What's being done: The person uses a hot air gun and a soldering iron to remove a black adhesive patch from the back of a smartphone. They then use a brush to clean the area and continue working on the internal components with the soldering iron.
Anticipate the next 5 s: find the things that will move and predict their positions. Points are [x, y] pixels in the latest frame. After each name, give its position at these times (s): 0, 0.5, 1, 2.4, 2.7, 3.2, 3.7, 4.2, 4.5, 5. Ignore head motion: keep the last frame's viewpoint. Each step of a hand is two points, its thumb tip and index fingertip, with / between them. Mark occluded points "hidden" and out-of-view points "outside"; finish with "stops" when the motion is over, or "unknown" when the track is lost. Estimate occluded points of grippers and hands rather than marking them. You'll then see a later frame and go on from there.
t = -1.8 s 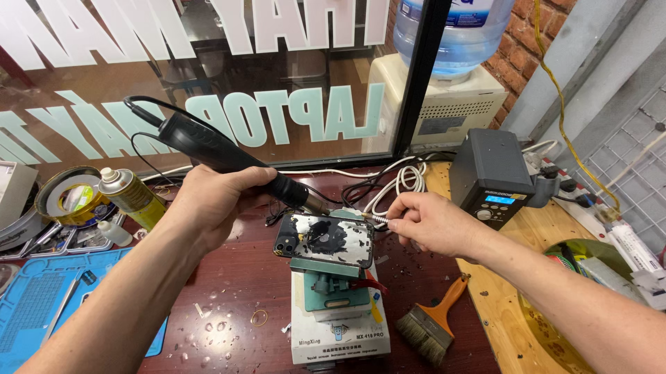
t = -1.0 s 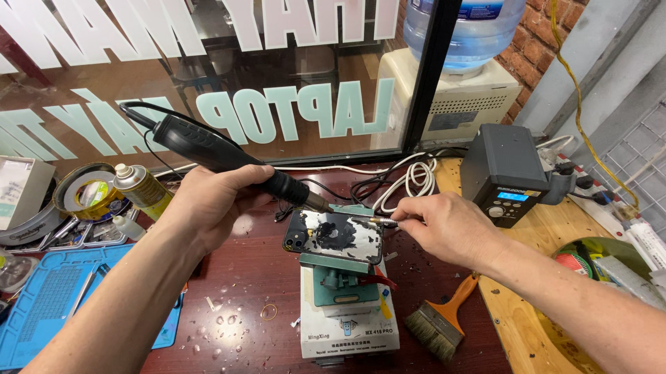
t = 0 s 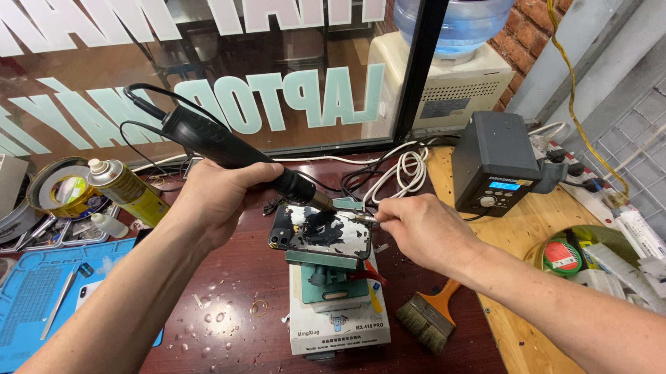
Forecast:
black hot air gun: [248, 160] [216, 153] [239, 165] [213, 159] [225, 161] [239, 166] [219, 162] [212, 164] [203, 163] [201, 164]
thin metal scraper tool: [368, 220] [375, 215] [368, 212] [375, 207] [371, 214] [363, 221] [373, 211] [360, 217] [354, 218] [373, 211]
left hand: [276, 168]/[266, 169] [246, 158]/[239, 158] [267, 171]/[257, 169] [242, 161]/[237, 161] [255, 169]/[249, 167] [267, 171]/[259, 169] [247, 165]/[242, 165] [241, 167]/[235, 166] [233, 166]/[230, 165] [229, 166]/[221, 162]
right hand: [386, 221]/[384, 221] [395, 221]/[390, 215] [384, 214]/[379, 210] [389, 214]/[389, 210] [384, 217]/[385, 213] [375, 228]/[372, 226] [385, 216]/[385, 221] [370, 223]/[371, 227] [365, 222]/[365, 225] [382, 219]/[386, 216]

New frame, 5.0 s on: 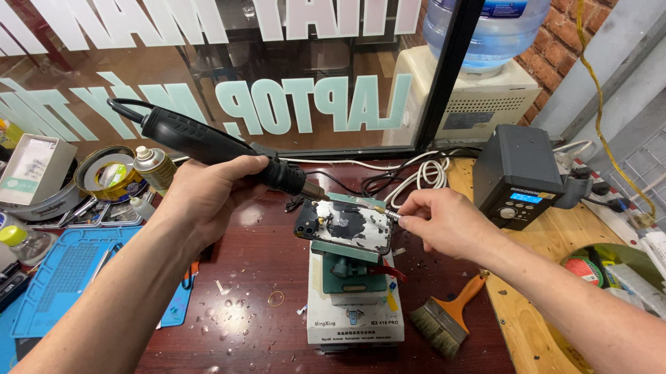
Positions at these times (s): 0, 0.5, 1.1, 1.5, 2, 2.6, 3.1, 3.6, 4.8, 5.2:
black hot air gun: [234, 157] [251, 158] [264, 159] [261, 158] [256, 156] [232, 161] [222, 158] [237, 160] [247, 159] [242, 161]
thin metal scraper tool: [391, 215] [388, 217] [385, 216] [380, 217] [377, 213] [361, 228] [378, 214] [375, 208] [368, 214] [369, 207]
left hand: [260, 160]/[252, 157] [276, 162]/[270, 160] [290, 164]/[283, 163] [287, 164]/[280, 163] [281, 161]/[276, 162] [259, 166]/[255, 162] [248, 161]/[245, 157] [263, 163]/[258, 161] [273, 166]/[269, 165] [269, 165]/[265, 163]
right hand: [400, 222]/[404, 221] [402, 220]/[405, 219] [397, 219]/[401, 219] [391, 218]/[395, 218] [390, 214]/[394, 214] [378, 229]/[385, 228] [393, 219]/[392, 217] [393, 210]/[394, 209] [376, 218]/[388, 218] [379, 213]/[389, 213]

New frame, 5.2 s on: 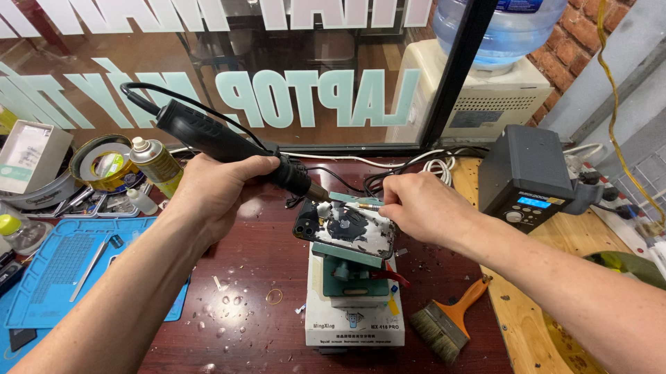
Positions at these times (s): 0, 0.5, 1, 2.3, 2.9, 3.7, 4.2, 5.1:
black hot air gun: [242, 156] [239, 158] [244, 159] [244, 156] [237, 156] [227, 159] [240, 164] [226, 180]
thin metal scraper tool: [371, 207] [376, 210] [372, 211] [366, 210] [363, 208] [372, 200] [375, 211] [403, 247]
left hand: [270, 161]/[266, 159] [267, 164]/[261, 160] [273, 166]/[265, 162] [272, 161]/[268, 160] [265, 160]/[258, 155] [255, 163]/[247, 156] [265, 168]/[258, 163] [246, 183]/[245, 179]
right hand: [381, 213]/[392, 213] [391, 215]/[402, 213] [386, 214]/[396, 214] [376, 211]/[392, 214] [373, 211]/[388, 212] [385, 206]/[395, 203] [388, 214]/[397, 216] [417, 255]/[433, 256]

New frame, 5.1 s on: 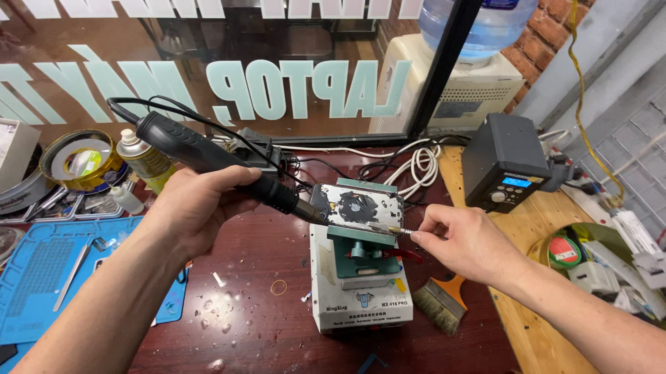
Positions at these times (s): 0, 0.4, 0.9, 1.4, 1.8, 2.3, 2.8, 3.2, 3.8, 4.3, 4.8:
black hot air gun: [229, 171] [261, 155] [257, 156] [234, 167] [244, 161] [231, 159] [242, 151] [253, 146] [256, 145] stops
thin metal scraper tool: [402, 231] [389, 236] [384, 237] [373, 233] [389, 233] [378, 230] [396, 196] [406, 178] [394, 180] [399, 193] [392, 190]
left hand: [249, 174]/[247, 170] [284, 162]/[277, 161] [279, 163]/[274, 159] [257, 171]/[253, 164] [266, 167]/[263, 163] [255, 168]/[253, 166] [262, 152]/[262, 152] [275, 149]/[265, 148] [281, 149]/[275, 145] stops
right hand: [416, 237]/[430, 237] [404, 248]/[419, 255] [397, 245]/[408, 253] [383, 242]/[393, 245] [400, 243]/[408, 250] [392, 241]/[399, 238] [411, 198]/[413, 192] [419, 182]/[423, 179] [408, 182]/[409, 176] [415, 188]/[417, 187] [407, 190]/[405, 186]

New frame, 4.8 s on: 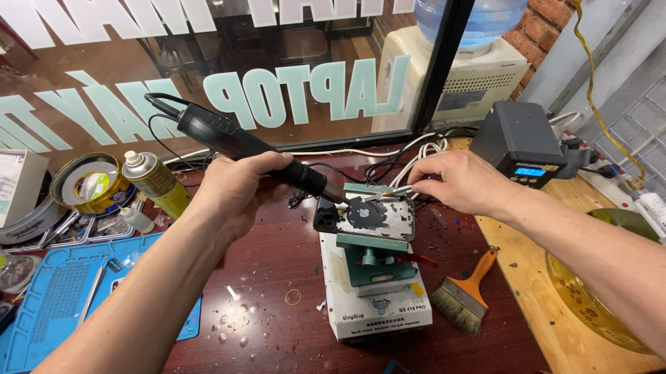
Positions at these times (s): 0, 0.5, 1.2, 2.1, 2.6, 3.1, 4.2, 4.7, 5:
black hot air gun: [262, 158] [258, 159] [268, 167] [269, 168] [270, 169] [271, 169] [272, 168] [271, 172] [258, 163]
thin metal scraper tool: [401, 189] [397, 181] [387, 182] [386, 184] [387, 185] [390, 193] [396, 190] stops
left hand: [284, 157]/[276, 153] [278, 158]/[274, 157] [282, 163]/[281, 167] [288, 166]/[287, 169] [288, 168]/[285, 170] [289, 167]/[286, 171] [290, 165]/[284, 166] [294, 174]/[284, 170] [281, 164]/[269, 158]
right hand: [416, 188]/[413, 183] [413, 177]/[408, 170] [398, 177]/[392, 173] [399, 177]/[393, 178] [399, 178]/[392, 180] [402, 186]/[400, 188] [408, 185]/[405, 185] stops

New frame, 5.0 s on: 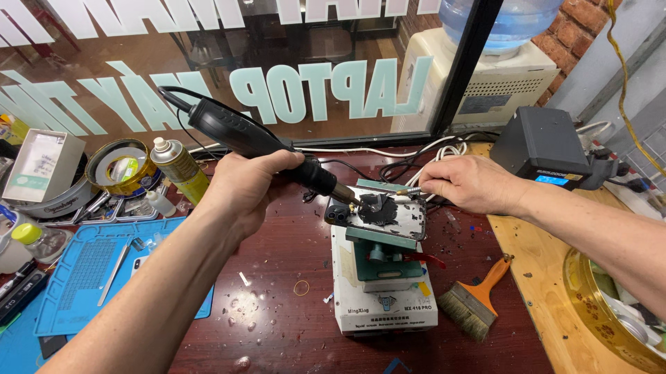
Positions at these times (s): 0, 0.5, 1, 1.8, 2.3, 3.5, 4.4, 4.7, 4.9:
black hot air gun: [275, 155] [278, 154] [280, 156] [283, 158] [273, 172] [423, 141] [574, 175] [582, 173] [578, 187]
thin metal scraper tool: [412, 190] [413, 189] [414, 194] [414, 191] [413, 191] [498, 153] [576, 203] [598, 194] [595, 206]
left hand: [297, 157]/[285, 151] [303, 158]/[293, 151] [302, 160]/[290, 154] [300, 156]/[294, 155] [287, 169]/[286, 169] [429, 108]/[437, 131] [512, 187]/[513, 214] [483, 178]/[485, 196] [475, 163]/[480, 179]
right hand: [427, 187]/[423, 187] [427, 186]/[425, 188] [429, 196]/[429, 189] [432, 192]/[428, 188] [428, 189]/[422, 184] [459, 183]/[469, 149] [539, 201]/[548, 202] [568, 195]/[584, 200] [570, 207]/[588, 211]

